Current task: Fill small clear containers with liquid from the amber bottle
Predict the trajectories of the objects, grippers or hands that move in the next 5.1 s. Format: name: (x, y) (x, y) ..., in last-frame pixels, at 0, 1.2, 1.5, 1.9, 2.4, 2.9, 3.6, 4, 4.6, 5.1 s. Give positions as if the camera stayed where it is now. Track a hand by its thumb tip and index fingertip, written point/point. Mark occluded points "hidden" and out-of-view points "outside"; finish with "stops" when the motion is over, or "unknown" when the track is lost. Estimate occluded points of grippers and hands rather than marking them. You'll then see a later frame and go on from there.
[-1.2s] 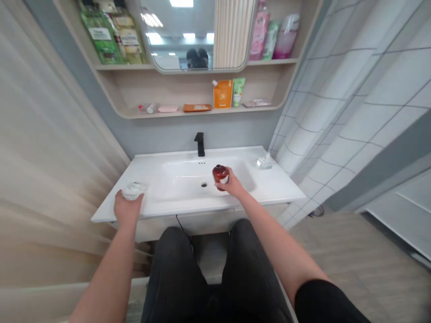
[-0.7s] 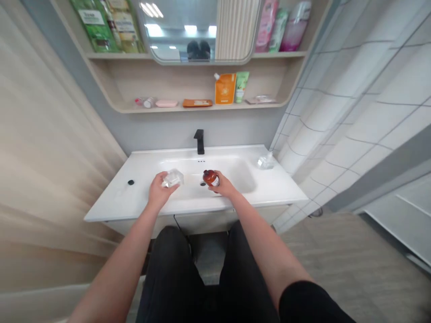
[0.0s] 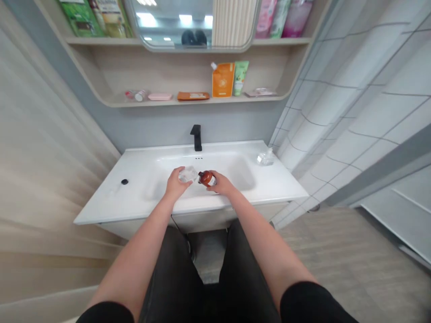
left hand: (190, 181)/(184, 169) (187, 182)/(191, 168) stops

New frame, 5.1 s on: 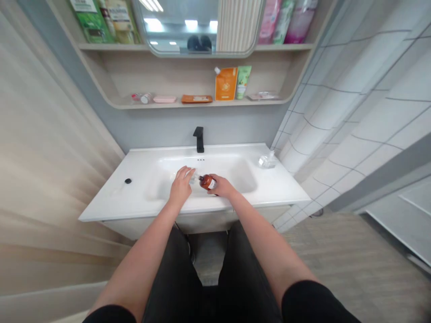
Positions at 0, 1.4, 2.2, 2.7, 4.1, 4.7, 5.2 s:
amber bottle: (207, 182) (208, 180) (210, 178) (211, 177) (215, 174) (218, 173) (220, 172)
small clear bottle: (193, 178) (196, 174) (199, 169) (200, 164) (206, 153) (212, 151) (216, 150)
left hand: (185, 184)/(196, 169) (188, 178)/(200, 166) (189, 173)/(203, 162) (191, 172)/(206, 161) (200, 163)/(215, 158) (211, 161)/(221, 159) (213, 163)/(225, 161)
right hand: (209, 193)/(206, 176) (208, 190)/(208, 173) (208, 188)/(210, 171) (208, 187)/(210, 171) (209, 183)/(215, 166) (211, 181)/(217, 163) (211, 180)/(218, 163)

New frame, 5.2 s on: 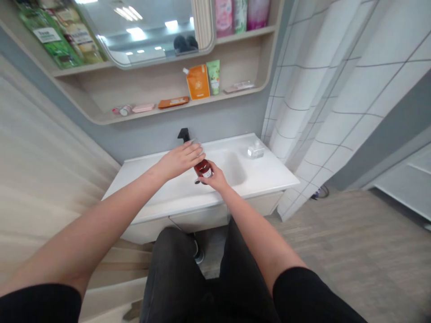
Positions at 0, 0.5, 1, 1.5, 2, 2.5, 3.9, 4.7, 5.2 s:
amber bottle: (204, 170) (204, 169) (203, 170) (203, 171) (204, 173) (216, 164) (262, 162) stops
small clear bottle: (194, 149) (194, 148) (194, 148) (188, 151) (170, 174) (168, 184) (179, 186) (195, 184) (196, 183)
white pump top: (115, 202) (115, 202) (115, 202) (115, 202) (115, 202) (115, 202) (115, 202) (108, 198) (102, 193)
left hand: (194, 162)/(205, 158) (193, 161)/(206, 159) (193, 161)/(205, 159) (189, 163)/(200, 157) (175, 180)/(165, 172) (175, 189)/(166, 181) (179, 194)/(176, 179) (115, 197)/(108, 193) (107, 194)/(101, 195)
right hand: (198, 179)/(203, 161) (198, 179)/(203, 161) (198, 179)/(203, 161) (197, 180)/(202, 162) (198, 181)/(203, 165) (210, 170)/(220, 158) (178, 196)/(180, 176) (195, 189)/(197, 177) (194, 190)/(197, 178)

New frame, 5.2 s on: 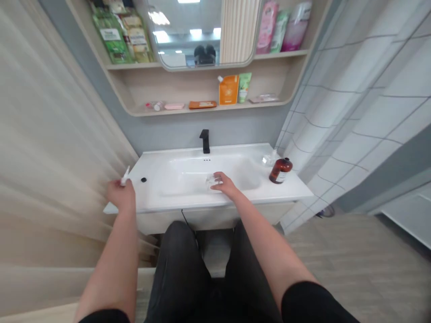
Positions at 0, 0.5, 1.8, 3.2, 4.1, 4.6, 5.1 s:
small clear bottle: (213, 181) (214, 180) (212, 184) (212, 184) (165, 175) (133, 187) (132, 188)
white pump top: (125, 178) (196, 177) (203, 182) (202, 185) (150, 171) (122, 181) (123, 182)
left hand: (131, 180)/(125, 179) (198, 176)/(196, 179) (205, 185)/(206, 178) (205, 186)/(207, 182) (155, 170)/(153, 173) (131, 180)/(121, 182) (196, 188)/(194, 185)

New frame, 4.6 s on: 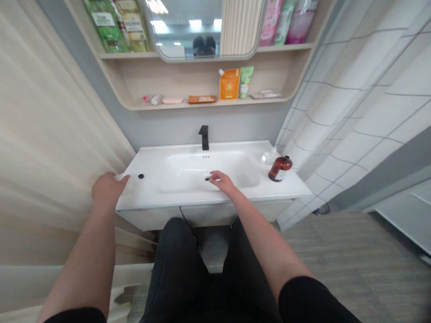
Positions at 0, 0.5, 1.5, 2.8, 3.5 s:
small clear bottle: (268, 158) (268, 158) (256, 153) (202, 182) (203, 183)
white pump top: (274, 150) (274, 150) (259, 142) (201, 173) (201, 175)
left hand: (128, 177)/(117, 179) (195, 186)/(192, 183) (193, 186)/(190, 187) (201, 174)/(203, 169) (209, 182)/(203, 175)
right hand: (209, 180)/(210, 175) (214, 180)/(211, 177) (256, 145)/(259, 144) (205, 188)/(204, 178) (205, 190)/(204, 179)

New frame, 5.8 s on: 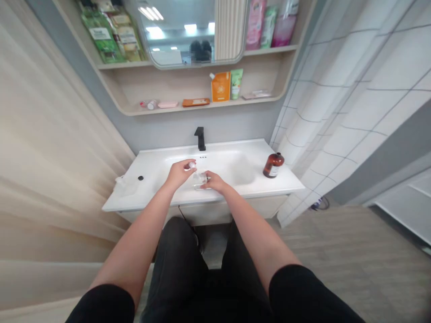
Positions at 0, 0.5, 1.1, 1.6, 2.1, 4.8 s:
amber bottle: (273, 165) (273, 165) (273, 165) (273, 165) (273, 165) (209, 175)
small clear bottle: (199, 180) (200, 181) (200, 181) (199, 181) (200, 181) (191, 173)
white pump top: (192, 166) (182, 167) (137, 193) (141, 193) (144, 190) (144, 190)
left hand: (196, 169)/(196, 161) (189, 168)/(184, 165) (142, 191)/(138, 191) (148, 195)/(146, 191) (154, 193)/(151, 187) (196, 178)/(188, 168)
right hand: (201, 188)/(202, 178) (201, 188)/(202, 178) (201, 187)/(202, 178) (201, 187)/(202, 178) (201, 187)/(201, 178) (208, 184)/(207, 170)

